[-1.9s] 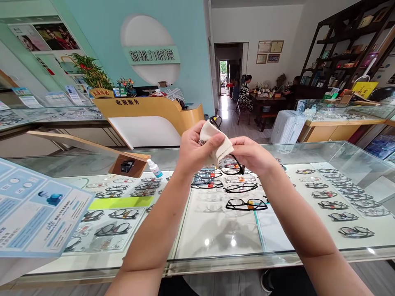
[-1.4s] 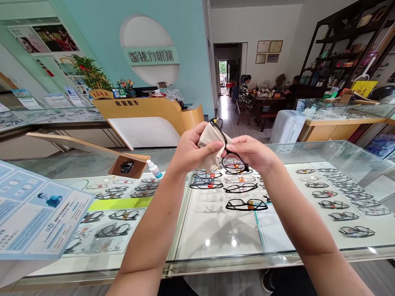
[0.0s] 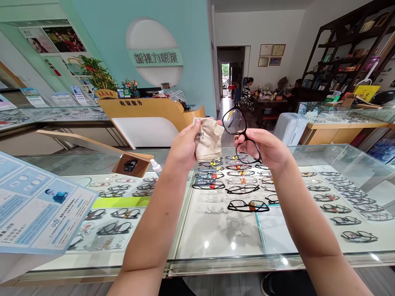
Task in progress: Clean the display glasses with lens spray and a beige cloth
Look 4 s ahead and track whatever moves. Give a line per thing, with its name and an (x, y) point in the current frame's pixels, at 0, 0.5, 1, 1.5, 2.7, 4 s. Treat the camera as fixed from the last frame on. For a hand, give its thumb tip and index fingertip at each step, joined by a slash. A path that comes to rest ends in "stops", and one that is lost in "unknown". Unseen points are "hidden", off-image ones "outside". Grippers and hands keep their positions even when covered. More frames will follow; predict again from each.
beige cleaning cloth: (209, 139) (208, 136) (227, 139) (231, 146) (204, 140) (180, 129)
black glasses with yellow tag: (241, 134) (221, 145) (223, 139) (262, 110) (244, 144) (226, 111)
left hand: (202, 114)/(212, 121) (197, 117)/(211, 110) (214, 126)/(223, 118) (228, 127)/(236, 127) (235, 153)/(226, 115) (210, 126)/(192, 104)
right hand: (243, 132)/(238, 142) (220, 149)/(221, 154) (224, 141)/(219, 144) (259, 117)/(250, 121) (253, 123)/(243, 145) (250, 128)/(258, 99)

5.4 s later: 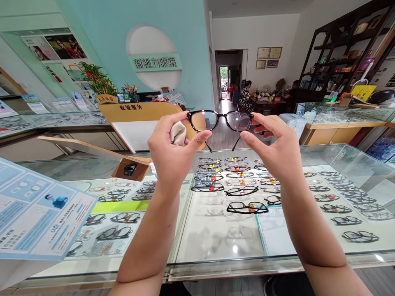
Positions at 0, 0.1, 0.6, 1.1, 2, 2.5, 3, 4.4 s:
beige cleaning cloth: (178, 133) (179, 133) (185, 133) (187, 135) (178, 136) (181, 134) (184, 136) (188, 143)
black glasses with yellow tag: (221, 120) (221, 119) (226, 119) (228, 119) (219, 123) (217, 118) (214, 118) (225, 127)
left hand: (210, 133)/(190, 114) (210, 133)/(191, 116) (216, 135)/(197, 119) (218, 134)/(200, 125) (216, 137)/(186, 117) (213, 133)/(187, 109) (216, 133)/(182, 107) (225, 138)/(189, 112)
right hand: (242, 134)/(246, 116) (243, 132)/(247, 112) (246, 130)/(252, 103) (249, 130)/(256, 103) (239, 136)/(240, 123) (239, 133)/(248, 107) (242, 133)/(245, 104) (261, 116)/(256, 116)

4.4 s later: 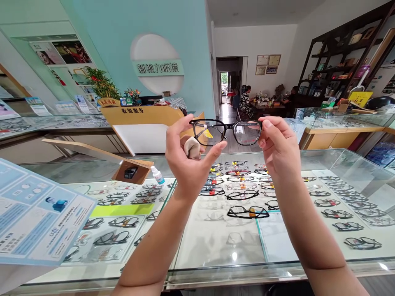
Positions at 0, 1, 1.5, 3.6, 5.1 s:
beige cleaning cloth: (192, 147) (190, 149) (187, 150) (173, 166) (203, 187)
black glasses with yellow tag: (228, 132) (229, 133) (228, 134) (193, 206) (210, 203)
left hand: (227, 143)/(193, 117) (233, 148)/(192, 122) (227, 147)/(192, 123) (182, 160)/(181, 166) (209, 190)/(209, 190)
right hand: (262, 122)/(257, 122) (265, 122)/(262, 123) (259, 125)/(259, 128) (202, 204)/(203, 208) outside/(160, 268)

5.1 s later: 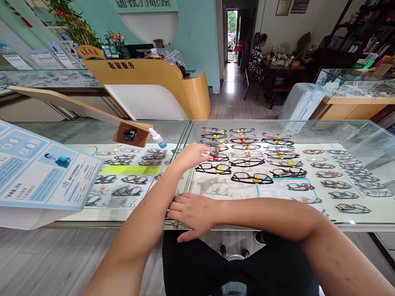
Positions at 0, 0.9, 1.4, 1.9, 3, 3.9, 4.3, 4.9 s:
beige cleaning cloth: (206, 153) (183, 130) (222, 94) (206, 95) (195, 87) (206, 115) (178, 130) (178, 136)
black glasses with red tag: (216, 157) hidden (264, 66) (242, 79) (224, 29) (245, 71) (243, 76) (248, 72)
left hand: (212, 157)/(212, 156) (199, 127)/(193, 133) (266, 81)/(239, 96) (238, 96)/(231, 97) (226, 71)/(217, 86) (196, 65)/(199, 82) (149, 110)/(142, 113) (152, 117)/(154, 121)
right hand: (174, 243)/(168, 217) (191, 150)/(201, 158) (259, 82)/(261, 102) (312, 56)/(314, 46) (265, 109)/(258, 77) (229, 106)/(229, 111) (237, 104)/(240, 112) (240, 104)/(243, 112)

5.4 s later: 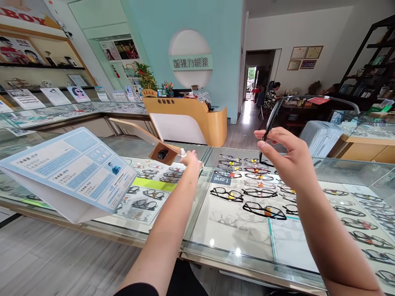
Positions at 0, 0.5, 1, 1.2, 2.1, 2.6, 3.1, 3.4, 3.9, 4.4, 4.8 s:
beige cleaning cloth: (201, 166) (210, 150) (230, 148) (230, 150) (228, 159) hidden hidden hidden hidden hidden hidden
black glasses with red tag: (268, 132) (269, 132) (263, 135) (259, 137) (265, 134) (254, 142) (263, 133) (264, 132) (269, 129) stops
small white lens spray bottle: (185, 155) (205, 131) (235, 134) (233, 134) (228, 138) (232, 141) (238, 148) (238, 145) (207, 138) (210, 153) (209, 154)
left hand: (188, 147)/(188, 150) (207, 126)/(210, 129) (243, 123)/(250, 136) (237, 118)/(243, 139) (211, 111)/(229, 145) (234, 122)/(235, 151) (245, 132)/(238, 159) (243, 131)/(239, 156) (214, 139)/(209, 143) (214, 156)/(210, 155) (216, 158)/(210, 155)
right hand: (258, 143)/(259, 148) (261, 141)/(260, 146) (254, 145)/(251, 144) (250, 148)/(246, 147) (260, 139)/(254, 145) (253, 146)/(243, 151) (264, 134)/(253, 137) (266, 132)/(254, 135) (271, 128)/(259, 131) stops

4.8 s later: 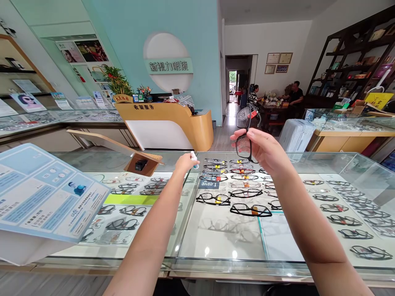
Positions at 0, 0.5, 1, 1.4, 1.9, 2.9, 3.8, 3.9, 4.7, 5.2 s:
beige cleaning cloth: hidden (183, 146) (218, 152) (221, 151) (224, 155) (230, 159) (231, 163) (238, 162) (233, 164) (234, 161)
left hand: (201, 163)/(194, 161) (183, 136)/(183, 127) (227, 141)/(221, 136) (226, 134)/(218, 137) (227, 136)/(228, 137) (232, 149)/(218, 154) (236, 150)/(234, 157) (233, 147)/(238, 160) (242, 154)/(240, 144) (246, 155)/(243, 138)
right hand: (245, 131)/(236, 135) (245, 132)/(236, 136) (245, 133)/(235, 136) (240, 135)/(231, 137) (241, 134)/(233, 136) (252, 130)/(245, 134) (239, 136)/(242, 149) (241, 134)/(240, 146) (238, 138)/(228, 136) (243, 135)/(232, 134)

